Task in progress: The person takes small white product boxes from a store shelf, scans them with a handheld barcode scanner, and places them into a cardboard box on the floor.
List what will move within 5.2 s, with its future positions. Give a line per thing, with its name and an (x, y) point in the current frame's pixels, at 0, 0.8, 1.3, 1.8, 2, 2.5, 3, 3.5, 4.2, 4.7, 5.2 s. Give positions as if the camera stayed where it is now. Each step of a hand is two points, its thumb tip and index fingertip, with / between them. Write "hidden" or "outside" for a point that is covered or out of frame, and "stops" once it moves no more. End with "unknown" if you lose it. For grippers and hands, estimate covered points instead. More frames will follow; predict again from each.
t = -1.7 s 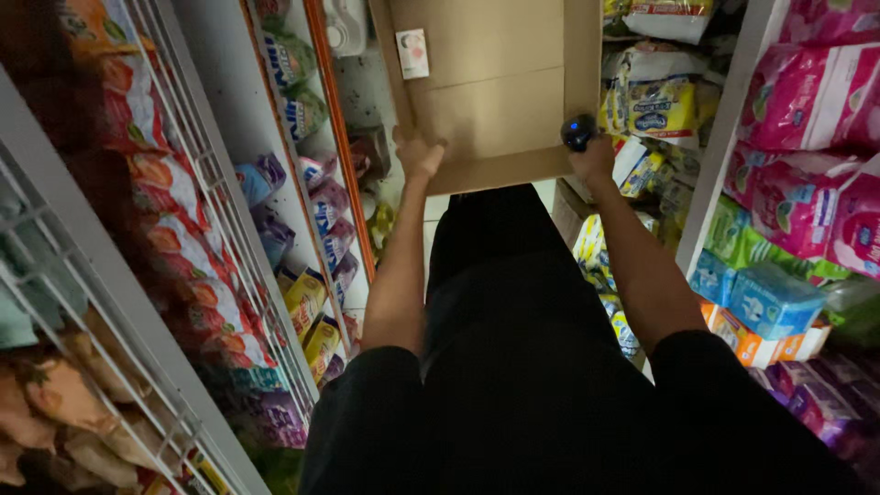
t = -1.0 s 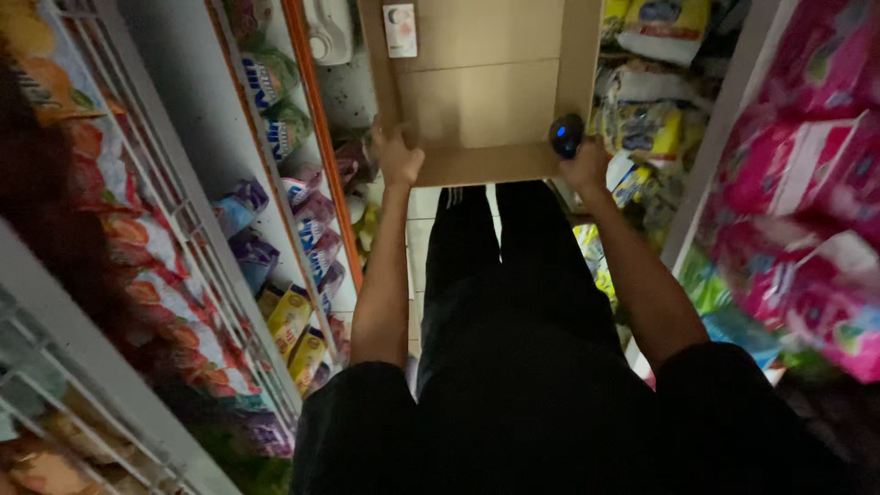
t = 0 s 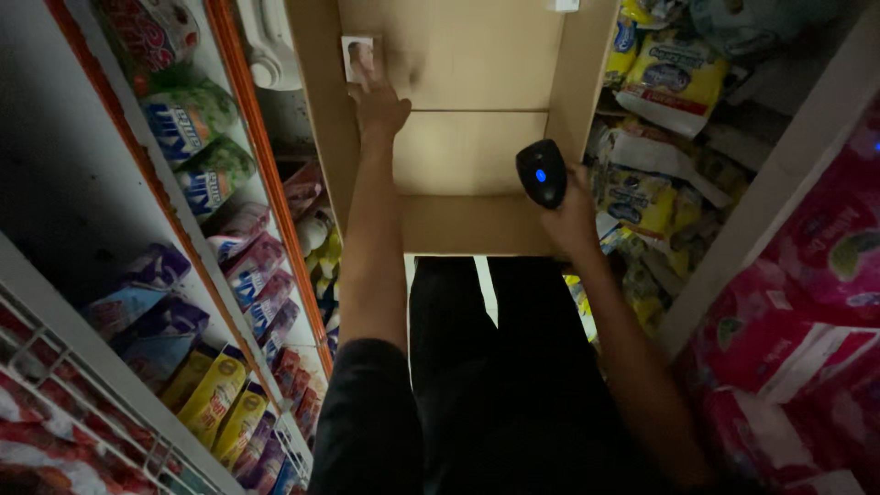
black handheld barcode scanner: (540, 173) (553, 175) (514, 264) (376, 493) outside outside (329, 469) (221, 482) hidden outside (412, 270)
open cardboard box: (461, 113) (547, 114) stops
small white soap box: (359, 58) (451, 325) outside hidden hidden outside hidden hidden hidden hidden hidden
left hand: (395, 101)/(369, 46) (493, 208)/(448, 128) (457, 335)/(430, 259) (326, 429)/(252, 387) (293, 426)/(208, 416) (245, 428)/(224, 381) (286, 481)/(195, 429) outside unknown
right hand: (537, 197)/(545, 172) (527, 201)/(532, 193) (484, 293)/(484, 280) outside/(369, 484) outside outside (321, 493)/(313, 455) outside/(192, 454) unknown

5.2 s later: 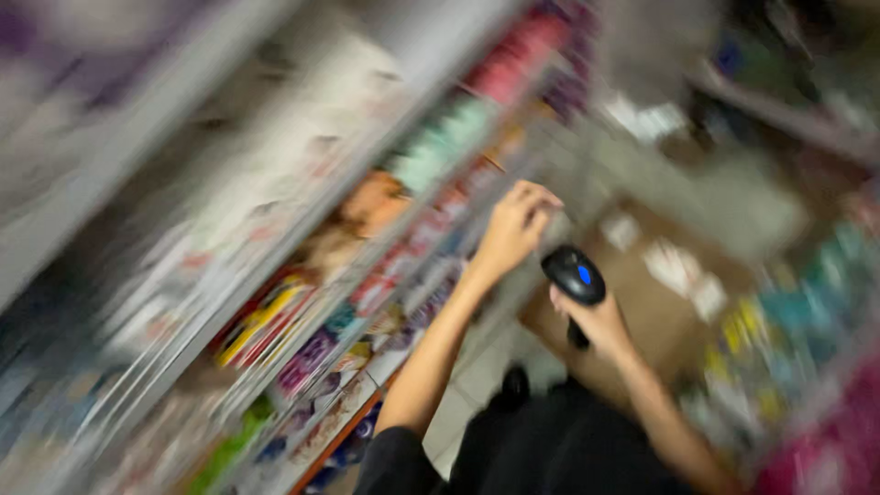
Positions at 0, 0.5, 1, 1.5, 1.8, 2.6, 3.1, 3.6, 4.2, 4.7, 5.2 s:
black handheld barcode scanner: (573, 278) (709, 347) (718, 302) (708, 337) (707, 353) (723, 340) (599, 336) (539, 339) (543, 322) (564, 310) (530, 286)
small white soap box: (710, 297) (710, 297) (710, 297) (654, 263) (669, 289) (666, 293) (560, 362) (484, 362) (456, 352) (485, 334) (368, 359)
left hand: (545, 210)/(557, 202) (659, 299)/(667, 298) (667, 284)/(672, 265) (656, 294)/(657, 257) (666, 309)/(662, 269) (663, 329)/(656, 256) (578, 389)/(544, 328) (492, 378)/(464, 342) (463, 354)/(447, 325) (484, 354)/(469, 317) (395, 338)/(359, 313)
right hand: (555, 295)/(556, 285) (688, 359)/(699, 346) (700, 311)/(713, 305) (690, 338)/(702, 336) (689, 348)/(700, 348) (732, 362)/(730, 333) (578, 366)/(583, 329) (510, 363)/(509, 325) (516, 337)/(520, 309) (531, 324)/(543, 297) (502, 307)/(501, 273)

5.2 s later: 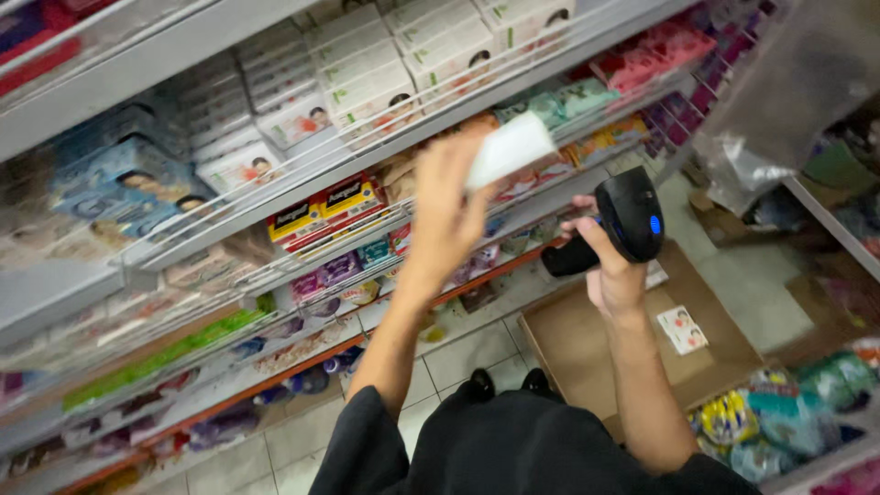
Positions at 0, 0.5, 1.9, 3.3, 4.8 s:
black handheld barcode scanner: (627, 216) (585, 171) (580, 318) (545, 377) (591, 358)
small white soap box: (509, 151) (371, 50) hidden hidden hidden
small white soap box: (655, 272) (655, 272) hidden (587, 276) (596, 371)
small white soap box: (662, 282) (662, 282) hidden (599, 281) (605, 382)
left hand: (497, 185)/(486, 133) (367, 86)/(324, 18) (576, 351)/(557, 288) (546, 394)/(545, 373) (582, 369)/(590, 355)
right hand: (588, 226)/(602, 195) (546, 190)/(550, 161) (551, 330)/(576, 312) (596, 298)/(590, 283) unknown

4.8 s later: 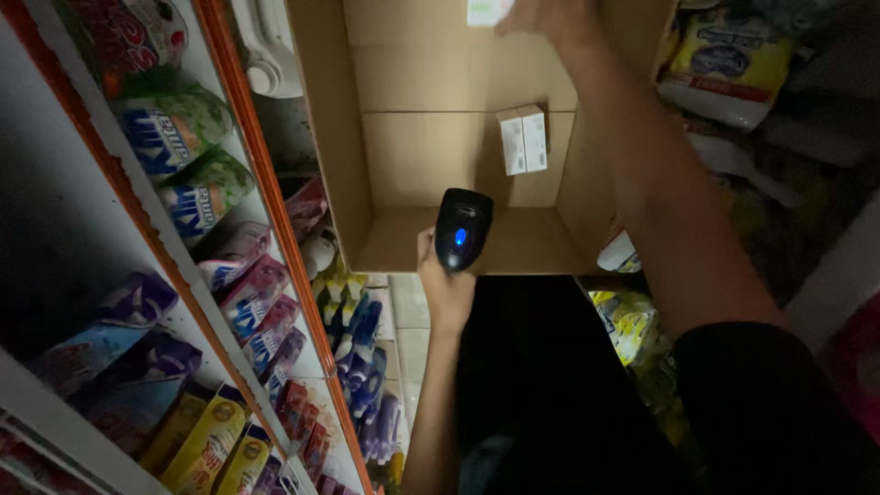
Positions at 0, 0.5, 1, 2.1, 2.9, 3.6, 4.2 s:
black handheld barcode scanner: (462, 230) (445, 303) (325, 446) outside outside (182, 482) outside
small white soap box: (485, 12) (504, 193) (319, 436) outside outside outside outside
left hand: (460, 260)/(456, 229) (470, 327)/(444, 295) (350, 475)/(316, 418) outside outside outside outside

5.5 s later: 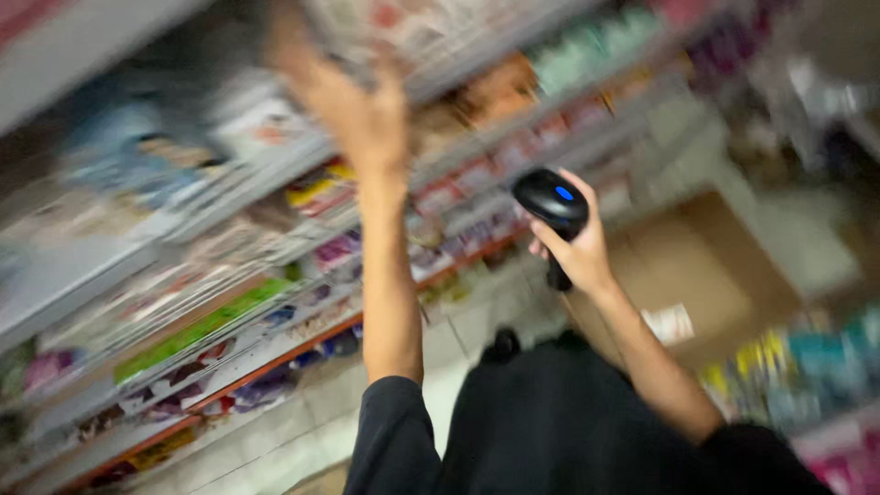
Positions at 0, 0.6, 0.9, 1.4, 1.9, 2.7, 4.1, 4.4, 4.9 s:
black handheld barcode scanner: (551, 205) (668, 326) (718, 330) (693, 369) (707, 351) (597, 301) (638, 164) (710, 44) (703, 41)
small white soap box: (631, 311) (631, 311) (631, 311) (603, 305) (635, 317) (532, 286) (561, 176) (584, 26) outside
left hand: (378, 30)/outside (652, 295)/(659, 279) (648, 304)/(651, 296) (623, 303)/(640, 280) (663, 326)/(679, 274) (536, 319)/(519, 260) (563, 203)/(526, 156) (567, 77)/(595, 10) outside
right hand: (532, 222)/(559, 169) (651, 330)/(651, 333) (697, 331)/(695, 333) (676, 369)/(675, 371) (692, 364)/(694, 363) (601, 320)/(602, 296) (588, 192)/(606, 156) (638, 78)/(660, 48) (648, 61)/(664, 43)

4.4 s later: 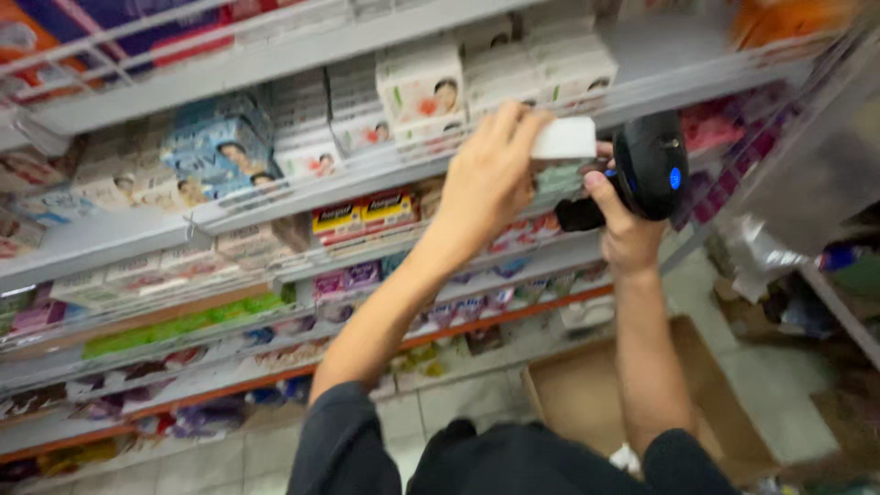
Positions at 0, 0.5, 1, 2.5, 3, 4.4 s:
black handheld barcode scanner: (649, 166) (650, 165) (628, 170) outside outside (573, 418)
small white soap box: (561, 139) (525, 28) (530, 33) hidden hidden hidden
small white soap box: (663, 426) (663, 426) (663, 426) (663, 426) (715, 430) (525, 365)
left hand: (523, 168)/(545, 118) (512, 42)/(496, 11) (500, 39)/(494, 8) (681, 475)/(677, 451) (666, 472)/(658, 450) (519, 382)/(502, 369)
right hand: (589, 183)/(609, 162) (603, 173)/(618, 161) (586, 182)/(596, 169) outside outside (556, 442)/(562, 426)

